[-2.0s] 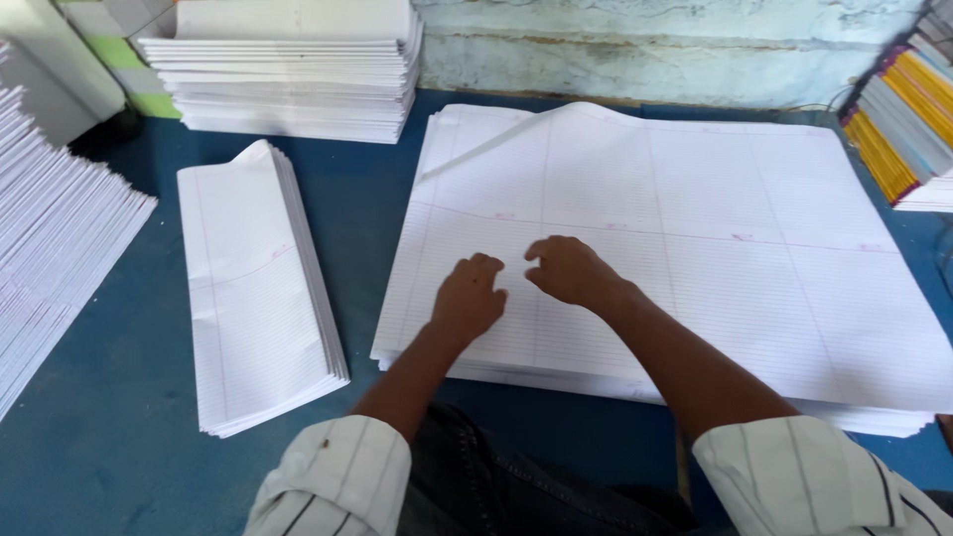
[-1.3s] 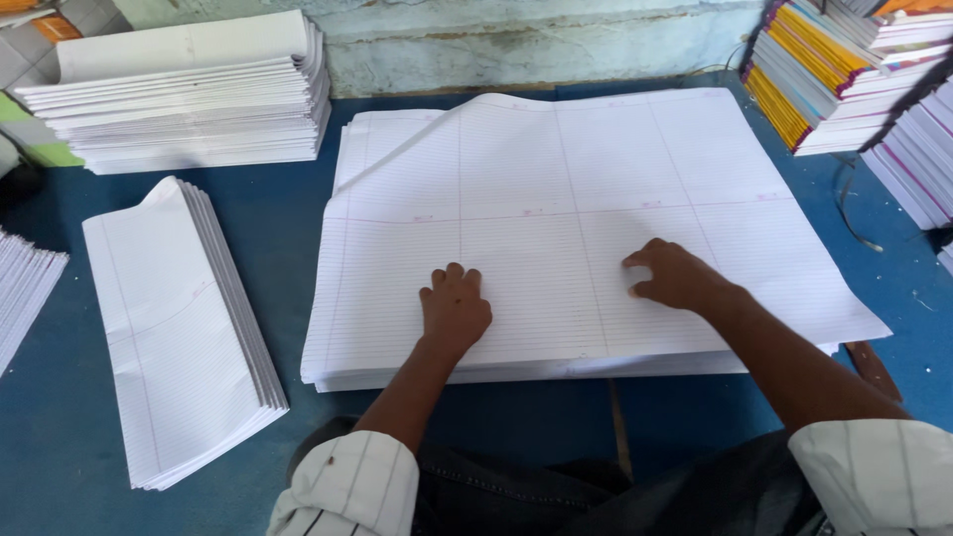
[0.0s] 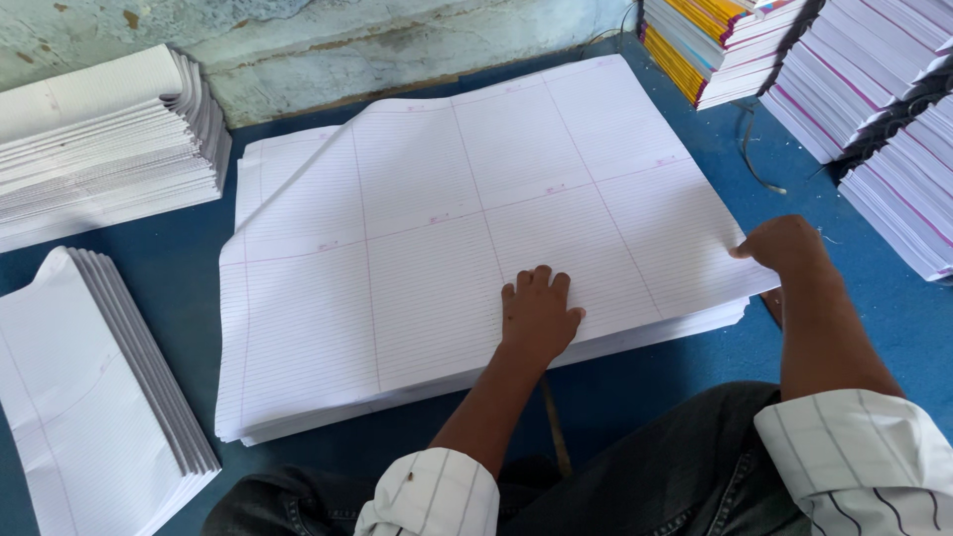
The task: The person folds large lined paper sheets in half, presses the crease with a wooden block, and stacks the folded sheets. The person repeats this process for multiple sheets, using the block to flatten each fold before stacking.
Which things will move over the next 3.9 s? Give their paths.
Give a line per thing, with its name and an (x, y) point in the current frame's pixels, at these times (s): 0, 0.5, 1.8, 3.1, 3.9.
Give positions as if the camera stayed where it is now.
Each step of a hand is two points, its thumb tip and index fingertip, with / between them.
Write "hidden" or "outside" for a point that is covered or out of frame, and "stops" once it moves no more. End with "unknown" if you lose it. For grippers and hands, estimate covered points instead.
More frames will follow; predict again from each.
bunch of large lined paper sheets: (482, 211) (480, 211) (488, 204) (502, 203) (488, 200)
left hand: (581, 313)/(559, 280) (579, 311)/(558, 283) (701, 254)/(669, 236) (630, 188)/(648, 196) (589, 153)/(609, 160)
right hand: (734, 258)/(759, 246) (737, 253)/(765, 248) (766, 255)/(766, 275) (743, 296)/(751, 296) (752, 295)/(747, 296)

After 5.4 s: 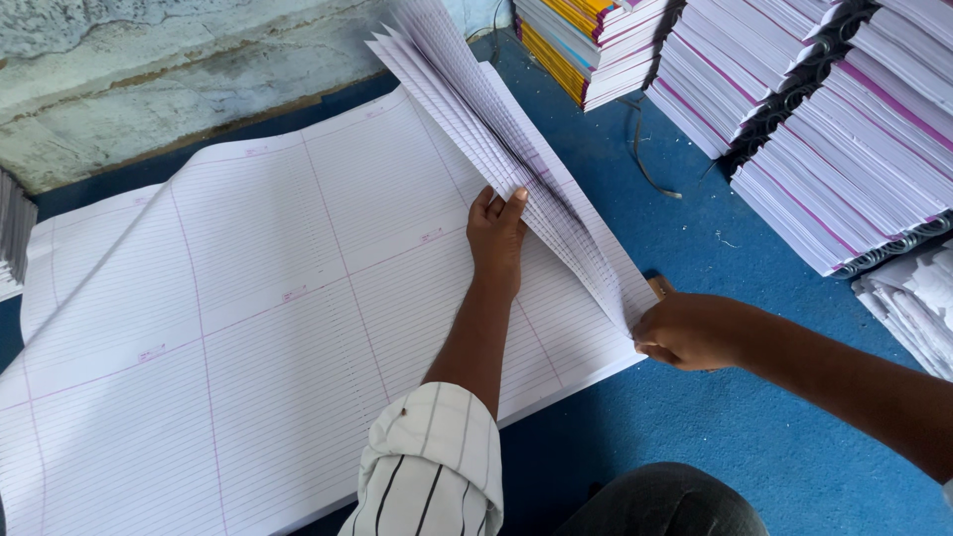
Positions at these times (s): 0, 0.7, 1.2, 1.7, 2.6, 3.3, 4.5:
left hand: (526, 192)/(493, 191) (534, 217)/(474, 167) (541, 193)/(531, 191) (536, 198)/(536, 190) (531, 196)/(532, 185) (530, 198)/(535, 213) (503, 188)/(473, 183)
right hand: (645, 362)/(649, 355) (639, 359)/(641, 352) (642, 360)/(645, 353) (641, 361)/(644, 356) (646, 361)/(647, 354) (641, 357)/(647, 353) (595, 221)/(598, 232)

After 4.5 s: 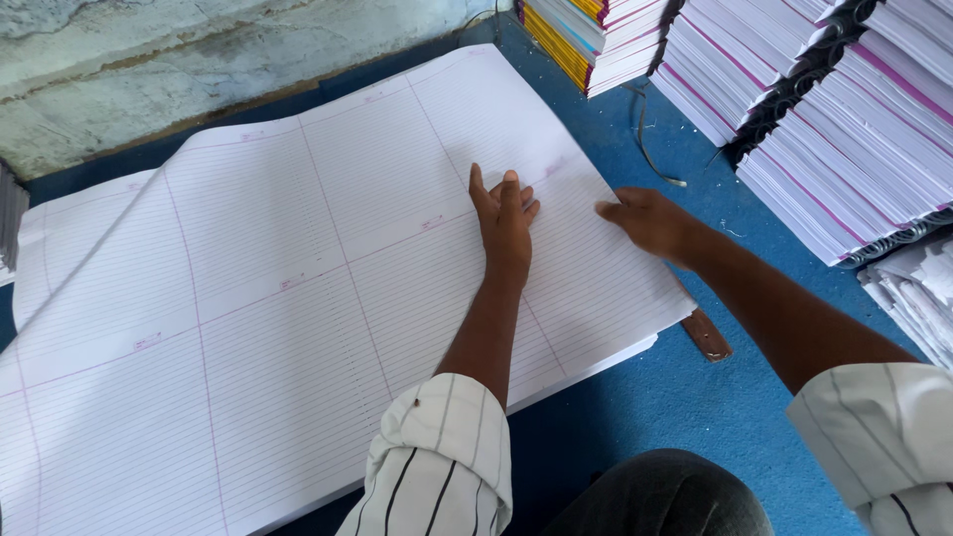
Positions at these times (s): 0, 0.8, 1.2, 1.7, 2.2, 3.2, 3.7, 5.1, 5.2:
left hand: (509, 173)/(477, 169) (519, 190)/(508, 184) (529, 246)/(541, 248) (592, 362)/(606, 383) (442, 401)/(469, 400) outside/(69, 532) outside (23, 466)/(10, 463) (24, 467)/(9, 462)
right hand: (600, 207)/(603, 219) (612, 219)/(613, 207) (633, 232)/(638, 233) (646, 231)/(643, 215) (649, 213)/(650, 200) (648, 246)/(657, 228) (624, 235)/(637, 230) (615, 215)/(629, 213) (613, 216)/(630, 210)

